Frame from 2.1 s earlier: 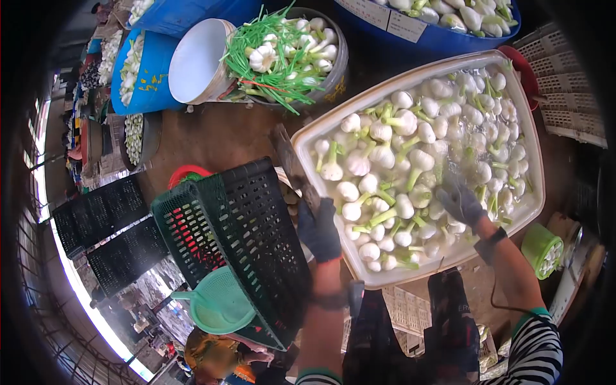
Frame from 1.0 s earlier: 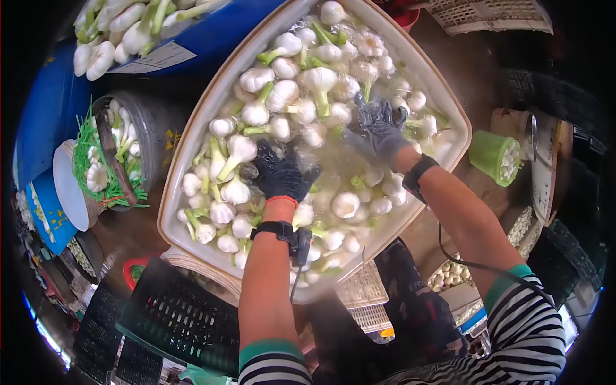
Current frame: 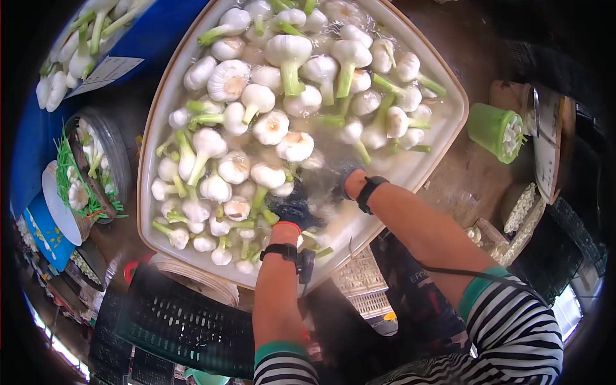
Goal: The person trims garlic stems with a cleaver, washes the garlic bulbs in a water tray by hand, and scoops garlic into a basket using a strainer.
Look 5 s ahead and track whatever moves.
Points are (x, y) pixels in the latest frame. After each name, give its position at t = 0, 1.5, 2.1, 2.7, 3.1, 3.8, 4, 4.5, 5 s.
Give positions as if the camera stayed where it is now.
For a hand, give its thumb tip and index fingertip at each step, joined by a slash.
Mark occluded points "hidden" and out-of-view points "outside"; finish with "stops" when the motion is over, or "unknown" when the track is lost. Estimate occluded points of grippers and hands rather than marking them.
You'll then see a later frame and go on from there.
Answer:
garlic bulb with green stem: hidden (334, 159) (306, 203) hidden hidden hidden hidden hidden hidden
garlic bulb with green stem: hidden hidden hidden (354, 174) (350, 172) (390, 185) (384, 189) (348, 204) hidden
left hand: (323, 227)/(304, 188) (330, 199)/(291, 154) (308, 203)/(310, 183) (238, 230)/(209, 220) (370, 193)/(365, 173) (386, 188)/(378, 159) (385, 194)/(376, 164) (314, 196)/(339, 174) (272, 214)/(243, 210)
right hand: (328, 182)/(321, 177) (359, 140)/(345, 165) (330, 209)/(324, 189) (445, 120)/(439, 92) (434, 116)/(428, 96) (416, 184)/(408, 175) (405, 206)/(403, 193) (463, 182)/(462, 179) (340, 83)/(357, 81)

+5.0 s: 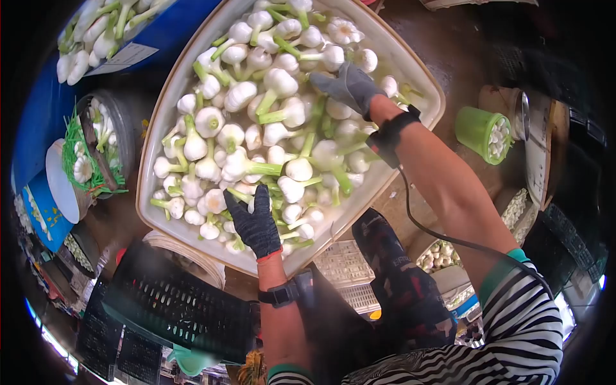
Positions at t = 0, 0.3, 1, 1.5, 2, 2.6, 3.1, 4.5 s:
garlic bulb with green stem: hidden (245, 194) (258, 228) (151, 361) hidden hidden hidden hidden
left hand: (258, 189)/(233, 186) (272, 197)/(239, 194) (264, 221)/(250, 197) (149, 371)/(145, 356) (200, 286)/(184, 268) (232, 246)/(232, 231) (224, 248)/(229, 234) (214, 244)/(228, 220)
right hand: (323, 78)/(340, 77) (311, 96)/(325, 82) (266, 235)/(252, 217) (194, 201)/(200, 186) (198, 233)/(203, 229) (214, 246)/(215, 239) (271, 258)/(272, 246) (224, 245)/(214, 230)

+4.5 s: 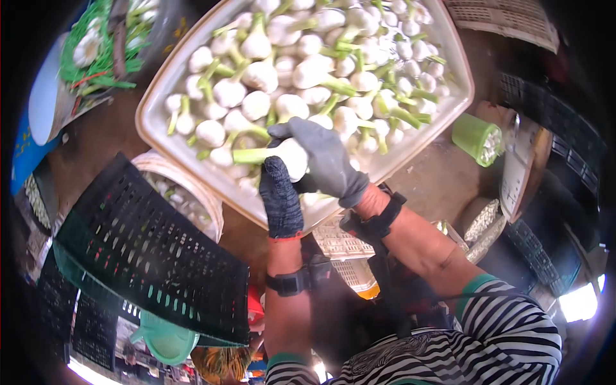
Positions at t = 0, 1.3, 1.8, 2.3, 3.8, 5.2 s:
garlic bulb with green stem: (291, 159) (294, 111) hidden hidden hidden hidden
left hand: (265, 156)/(278, 138) (300, 145)/(280, 122) (330, 39)/(288, 17) (267, 77)/(262, 59) (239, 151)/(223, 138) (300, 150)/(276, 135)
right hand: (285, 157)/(280, 133) (383, 96)/(374, 87) (395, 32)/(391, 27) (345, 86)/(334, 67) (385, 82)/(368, 55) (407, 61)/(403, 57)

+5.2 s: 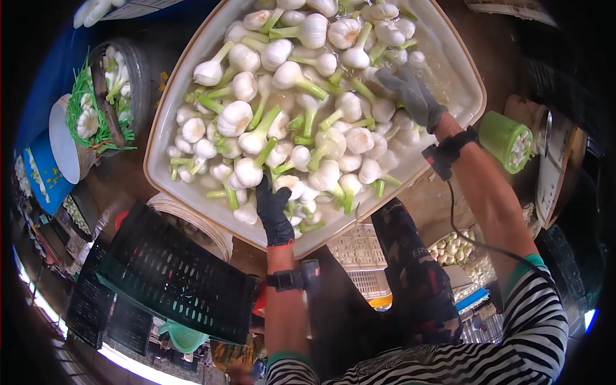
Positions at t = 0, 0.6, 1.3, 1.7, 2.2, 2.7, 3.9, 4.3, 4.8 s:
small garlic bulb: (287, 187) (265, 214) (314, 207) (292, 196) hidden hidden hidden hidden hidden
garlic bulb with green stem: hidden hidden (316, 166) (268, 168) (271, 200) (262, 210) hidden hidden hidden
garlic bulb with green stem: hidden hidden hidden hidden hidden (325, 196) (256, 189) (269, 177) (272, 172)
left hand: (283, 188)/(264, 172) (249, 205)/(255, 196) (321, 178)/(294, 140) (274, 165)/(250, 156) (272, 202)/(252, 204) (345, 207)/(313, 159) (268, 183)/(245, 178) (282, 171)/(255, 172) (285, 168)/(255, 167)
right hand: (384, 80)/(387, 70) (300, 135)/(301, 127) (365, 172)/(360, 166) (483, 156)/(474, 149) (365, 164)/(355, 146) (329, 189)/(324, 180) (445, 128)/(453, 104) (348, 30)/(354, 7) (358, 88)/(340, 60)

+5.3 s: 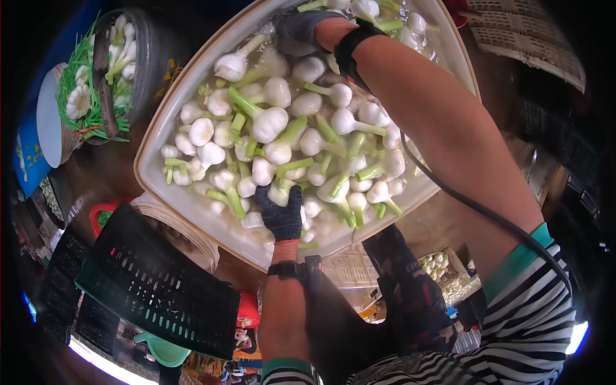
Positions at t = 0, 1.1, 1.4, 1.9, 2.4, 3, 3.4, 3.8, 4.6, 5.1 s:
green plastic strainer: (167, 350) (167, 350) (167, 350) (167, 350) (167, 350) (167, 350) (167, 350) (180, 320) (178, 330) (178, 335)
garlic bulb with green stem: (280, 193) (296, 180) (280, 217) (282, 232) (254, 318) (136, 279) stops
pair of garlic bulbs: hidden hidden (316, 242) (311, 243) (266, 346) (139, 304) hidden hidden hidden hidden
left hand: (297, 188)/(265, 180) (314, 183)/(291, 163) (259, 222)/(276, 203) (267, 237)/(295, 223) (220, 354)/(242, 353) (129, 317)/(132, 307) (140, 362)/(135, 353) (169, 354)/(164, 347) (193, 356)/(189, 346) (202, 352)/(198, 351)
right hand: (276, 32)/(279, 24) (354, 169)/(357, 151) (320, 233)/(320, 211) (380, 135)/(402, 120) (342, 272)/(334, 248) (146, 351)/(140, 335) (211, 171)/(232, 157) (252, 146)/(265, 135) (245, 206)/(248, 195) (245, 162)/(234, 164)

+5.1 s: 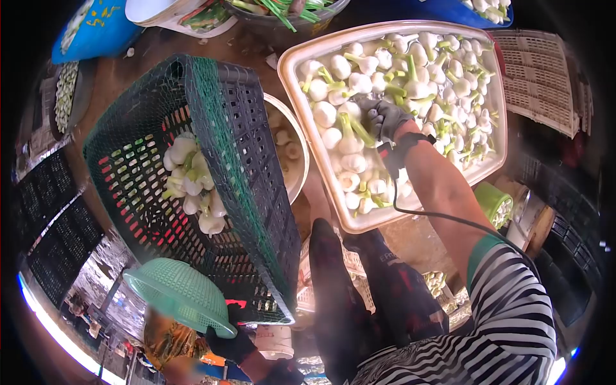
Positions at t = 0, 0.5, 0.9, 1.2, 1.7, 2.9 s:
green plastic strainer: (181, 296) (180, 288) (184, 279) (189, 272) (171, 301) (122, 300)
handful of garlic bulbs: (364, 106) (391, 119) (381, 170) (207, 263) hidden hidden
left hand: (220, 322)/(209, 323) (207, 323)/(205, 316) (209, 321)/(203, 305) (210, 322)/(202, 306) (187, 341)/(184, 328) (151, 353)/(141, 341)
right hand: (372, 110)/(363, 107) (405, 149)/(388, 136) (388, 210)/(385, 194) (251, 315)/(235, 298) (356, 239)/(354, 206) (151, 361)/(137, 347)

